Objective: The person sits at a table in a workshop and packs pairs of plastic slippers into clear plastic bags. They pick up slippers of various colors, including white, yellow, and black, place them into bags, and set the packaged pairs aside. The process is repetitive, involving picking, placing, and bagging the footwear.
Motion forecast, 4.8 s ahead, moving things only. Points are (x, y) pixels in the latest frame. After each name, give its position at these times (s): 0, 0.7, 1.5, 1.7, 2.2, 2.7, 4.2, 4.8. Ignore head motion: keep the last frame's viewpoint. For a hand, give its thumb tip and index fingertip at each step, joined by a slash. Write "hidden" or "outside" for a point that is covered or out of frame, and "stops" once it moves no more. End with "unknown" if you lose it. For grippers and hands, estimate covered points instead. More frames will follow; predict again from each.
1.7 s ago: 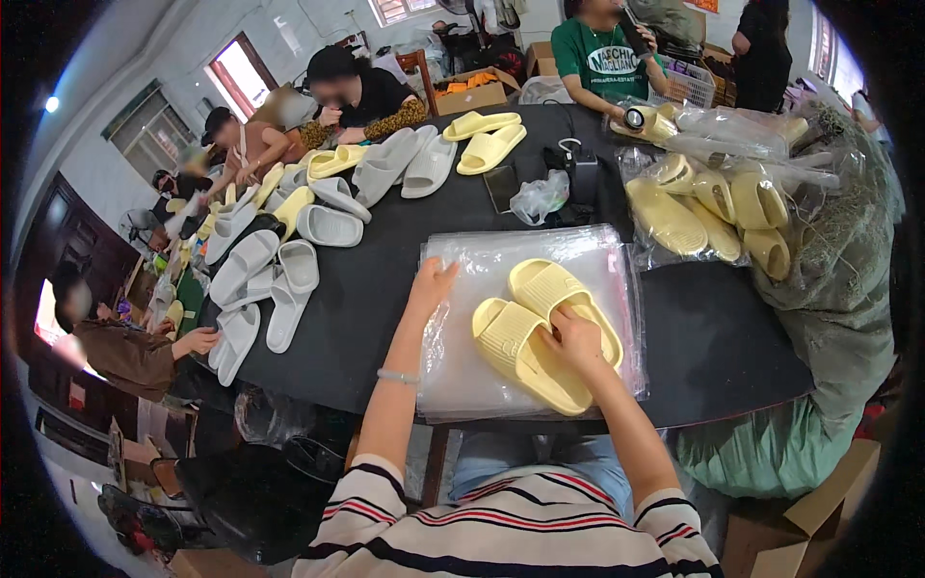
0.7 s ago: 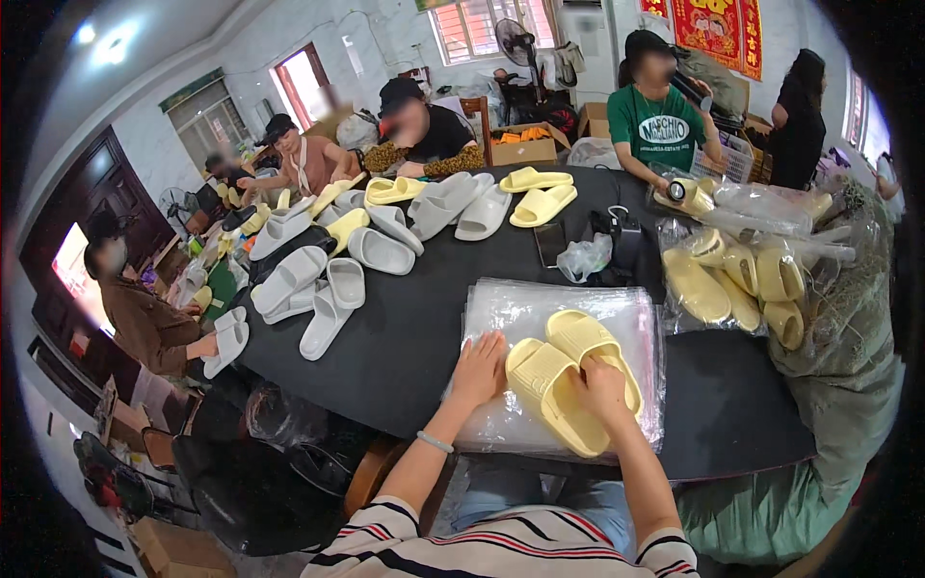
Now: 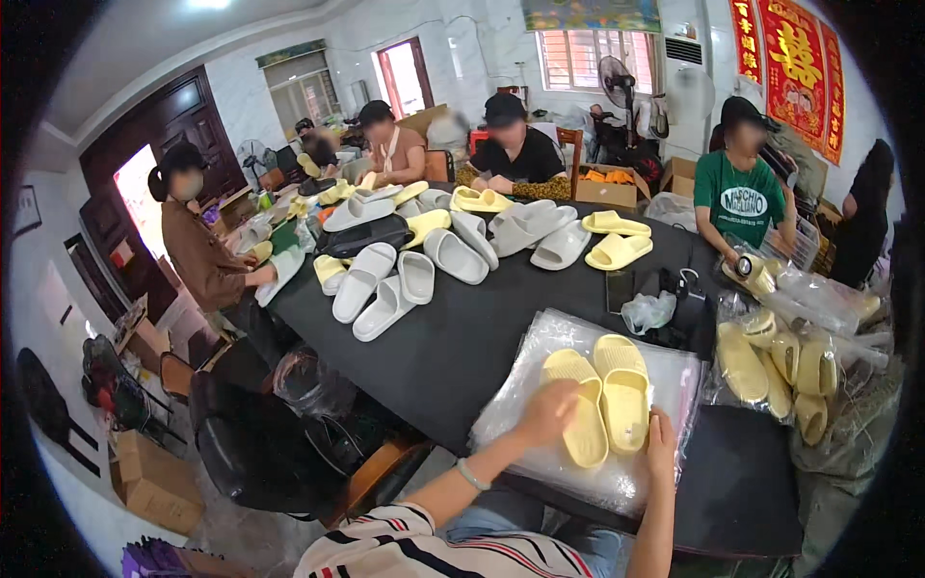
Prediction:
pair of yellow slippers: (598, 397) (552, 388) (403, 319) (395, 316) (377, 304) (368, 300) stops
bagged pair of yellow slippers: (753, 367) (753, 367) (753, 367) (753, 367) (753, 367) (753, 367) (749, 372) (779, 438)
left hand: (576, 404)/(580, 387) (571, 395)/(563, 380) (430, 355)/(413, 334) (416, 349)/(398, 331) (398, 338)/(376, 320) (415, 332)/(396, 318) (560, 424)/(568, 391) (566, 433)/(567, 395)
right hand: (655, 417)/(653, 408) (645, 421)/(633, 421) (643, 425)/(635, 423) (643, 425)/(636, 423) (643, 428)/(639, 424) (632, 434)/(636, 420) (749, 389)/(755, 392) (812, 442)/(830, 436)

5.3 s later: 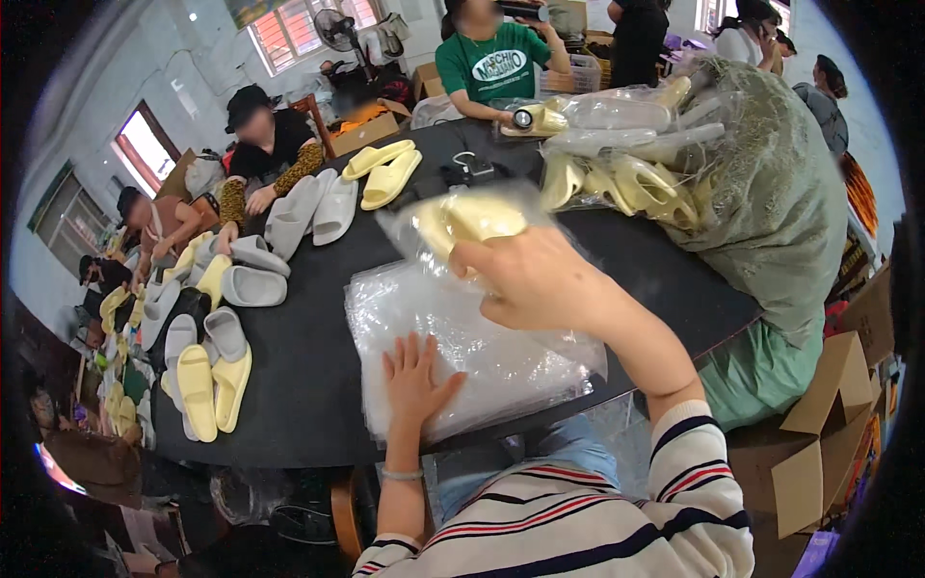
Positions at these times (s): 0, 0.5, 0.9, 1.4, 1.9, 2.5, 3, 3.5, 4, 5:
bagged pair of yellow slippers: (477, 234) (504, 260) (472, 333) (471, 316) (465, 320) (457, 324) (465, 325) (463, 325) (484, 322) (639, 294)
left hand: (461, 377)/(429, 339) (463, 375)/(430, 339) (394, 361)/(413, 339) (364, 340)/(360, 329) (362, 341)/(349, 319) (364, 304)/(359, 295) (361, 308)/(361, 300) (355, 313)/(351, 304) (355, 315)/(352, 305) (362, 311)/(353, 294)
right hand: (492, 297)/(471, 266) (453, 258)/(442, 209) (490, 268)/(476, 241) (556, 321)/(544, 299) (554, 347)/(537, 325) (525, 282)/(515, 258) (546, 245)/(515, 263) (550, 247)/(517, 259) (579, 250)/(547, 255) (739, 275)/(726, 255)

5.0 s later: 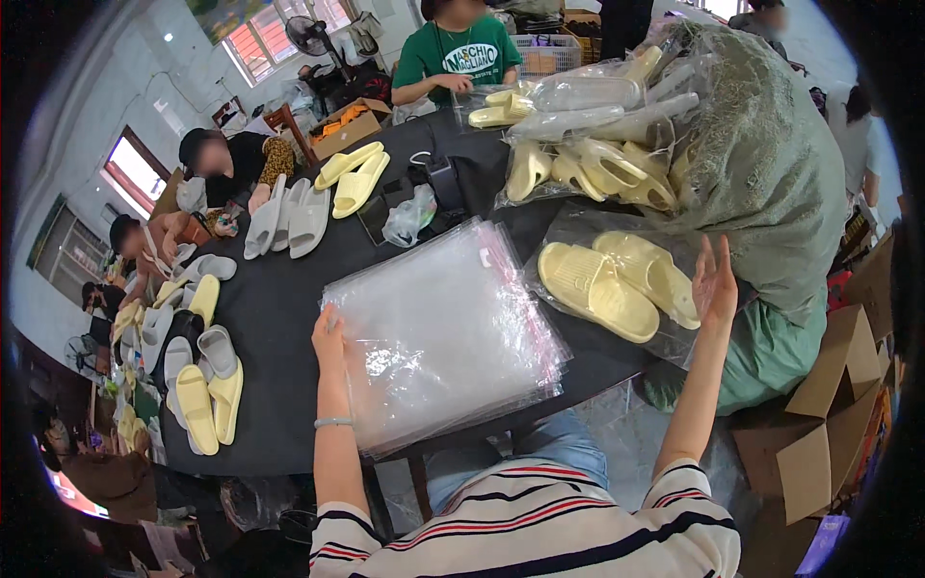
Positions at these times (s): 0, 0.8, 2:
bagged pair of yellow slippers: (619, 285) (598, 280) (425, 335)
left hand: (339, 319)/(329, 303) (431, 352)/(408, 320) (354, 332)/(354, 315)
right hand: (727, 260)/(713, 238) (597, 279)/(607, 271) (439, 339)/(433, 330)

